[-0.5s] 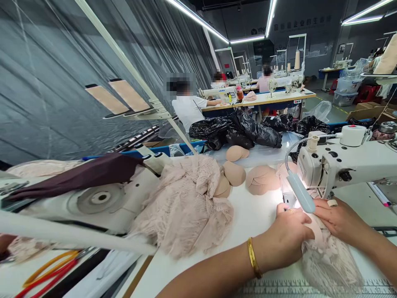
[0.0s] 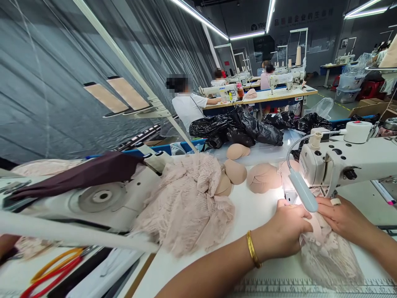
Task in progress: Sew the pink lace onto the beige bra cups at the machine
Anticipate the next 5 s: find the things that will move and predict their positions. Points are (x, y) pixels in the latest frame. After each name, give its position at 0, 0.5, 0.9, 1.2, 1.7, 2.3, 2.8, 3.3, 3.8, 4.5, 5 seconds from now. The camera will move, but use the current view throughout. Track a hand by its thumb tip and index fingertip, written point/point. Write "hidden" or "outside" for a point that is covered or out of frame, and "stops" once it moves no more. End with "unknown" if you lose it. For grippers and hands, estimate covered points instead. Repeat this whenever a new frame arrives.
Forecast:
beige bra cup with pink lace: (325, 246) (312, 231) (311, 224) (311, 220) (304, 210) (310, 213) (310, 213) (307, 211) (307, 212) (307, 212) (306, 209)
left hand: (301, 241)/(309, 243) (287, 218)/(290, 222) (284, 213)/(291, 216) (286, 209)/(291, 214) (290, 213)/(293, 210) (296, 253)/(300, 223) (294, 217)/(305, 220) (288, 208)/(300, 212) (290, 206)/(301, 208) (291, 207)/(301, 210) (298, 212)/(299, 211)
right hand: (323, 210)/(308, 209) (324, 211)/(315, 218) (328, 207)/(318, 208) (330, 203)/(326, 212) (318, 222)/(308, 214) (330, 204)/(319, 207) (325, 208)/(320, 213) (322, 206)/(314, 210) (324, 205)/(318, 207) (325, 204)/(319, 200) (324, 209)/(316, 204)

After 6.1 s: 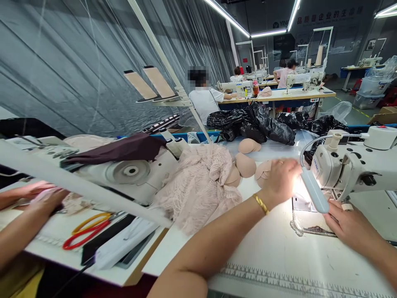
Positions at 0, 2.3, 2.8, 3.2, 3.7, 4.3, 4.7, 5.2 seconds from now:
black thread snips: hidden hidden outside (362, 253) (302, 253) (370, 257) outside outside
pink lace piece: hidden (223, 215) (235, 220) (246, 225) (261, 231) (297, 243) (314, 252) (289, 262)

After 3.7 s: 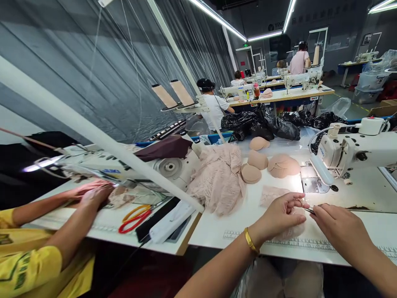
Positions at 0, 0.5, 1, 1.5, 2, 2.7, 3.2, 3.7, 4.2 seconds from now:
black thread snips: (312, 212) (367, 222) (389, 225) stops
pink lace piece: (279, 203) (308, 207) (321, 211) (303, 215) (308, 220) (296, 218) (299, 216) (306, 227) (292, 190)
beige bra cup: hidden hidden hidden hidden (285, 164) (283, 165) (280, 168) (310, 213) (304, 194)
left hand: (309, 221)/(307, 197) (267, 194)/(268, 180) (311, 211)/(308, 214) (303, 203)/(294, 209) (303, 205)/(295, 209) (276, 169)/(278, 159) (272, 167)/(272, 169) (313, 224)/(313, 202) (302, 216)/(296, 214)
right hand: (314, 213)/(313, 215) (362, 223)/(362, 217) (333, 224)/(325, 211) (322, 215)/(316, 221) (323, 203)/(324, 209) (314, 195)/(313, 195) (323, 190)/(316, 191) (316, 209)/(312, 198) (321, 202)/(313, 206)

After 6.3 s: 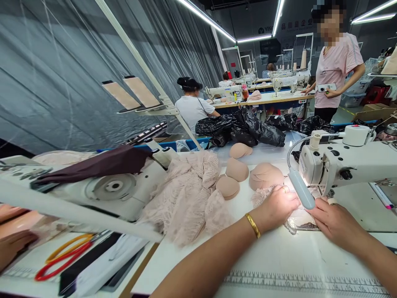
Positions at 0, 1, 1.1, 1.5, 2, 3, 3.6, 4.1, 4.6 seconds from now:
pink lace piece: (267, 197) (265, 213) (264, 217) (282, 253) (289, 255) (295, 250) (311, 286) (315, 257) (320, 251)
beige bra cup: (294, 210) (284, 224) (282, 228) (288, 261) (293, 261) (300, 254) (309, 267) (314, 241) (318, 236)
left hand: (292, 206)/(294, 209) (311, 284)/(308, 260) (304, 291)/(311, 283) (272, 241)/(286, 232) (275, 237)/(284, 229) (290, 231)/(296, 225) outside (290, 244)/(303, 250) (297, 244)/(308, 247)
right hand: (316, 213)/(310, 219) (299, 219)/(296, 203) (295, 229)/(293, 211) (303, 265)/(299, 235) (307, 261)/(306, 234) (311, 253)/(312, 222) (318, 246)/(309, 245) (318, 215)/(310, 223) (321, 211)/(307, 213)

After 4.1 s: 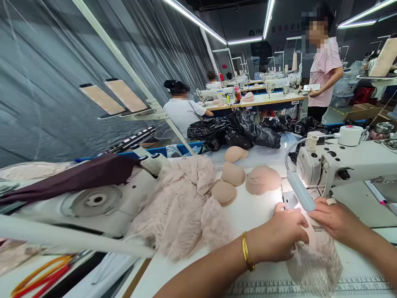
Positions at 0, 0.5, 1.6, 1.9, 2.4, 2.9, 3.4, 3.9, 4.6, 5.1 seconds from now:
pink lace piece: (316, 258) (321, 251) (306, 233) (304, 228) (303, 222) (297, 213) (309, 217) (304, 217) (303, 213) (305, 214)
beige bra cup: (315, 242) (318, 236) (305, 224) (304, 221) (303, 216) (297, 209) (307, 213) (303, 215) (303, 212) (305, 212)
left hand: (291, 247)/(304, 252) (298, 246)/(309, 248) (283, 221)/(290, 225) (280, 220)/(292, 221) (280, 215)/(295, 216) (293, 216)/(291, 209) (291, 234)/(289, 222) (287, 218)/(300, 222) (286, 208)/(293, 213) (286, 207)/(291, 211)
right hand: (317, 215)/(310, 224) (320, 210)/(307, 213) (320, 212)/(315, 223) (323, 210)/(316, 218) (323, 203)/(315, 207) (308, 228)/(301, 220) (327, 206)/(319, 210) (318, 210)/(307, 214) (316, 205)/(307, 207) (323, 204)/(315, 203)

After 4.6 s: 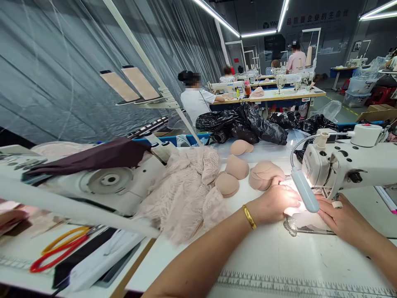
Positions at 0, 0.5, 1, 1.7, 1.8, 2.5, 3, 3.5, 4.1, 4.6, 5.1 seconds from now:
pink lace piece: (305, 214) (307, 214) (307, 214) (306, 211) (305, 210) (295, 188) (289, 188) stops
beige bra cup: (305, 212) (307, 213) (307, 212) (306, 209) (305, 209) (295, 188) (289, 188) stops
pink lace piece: (215, 208) (215, 208) (215, 208) (215, 208) (215, 208) (215, 208) (215, 208) (245, 229) (276, 281) (270, 265) (277, 260)
left hand: (288, 206)/(294, 212) (288, 206)/(292, 210) (290, 207)/(296, 211) (291, 211)/(293, 213) (295, 215)/(292, 217) (302, 212)/(297, 213) (272, 238)/(271, 220) (235, 231)/(236, 233) (274, 260)/(281, 249) (254, 215)/(251, 202) (224, 187)/(228, 186)
right hand: (319, 207)/(309, 208) (327, 206)/(319, 204) (326, 207)/(321, 205) (325, 210)/(319, 208) (324, 216)/(313, 211) (320, 213)/(310, 212) unknown

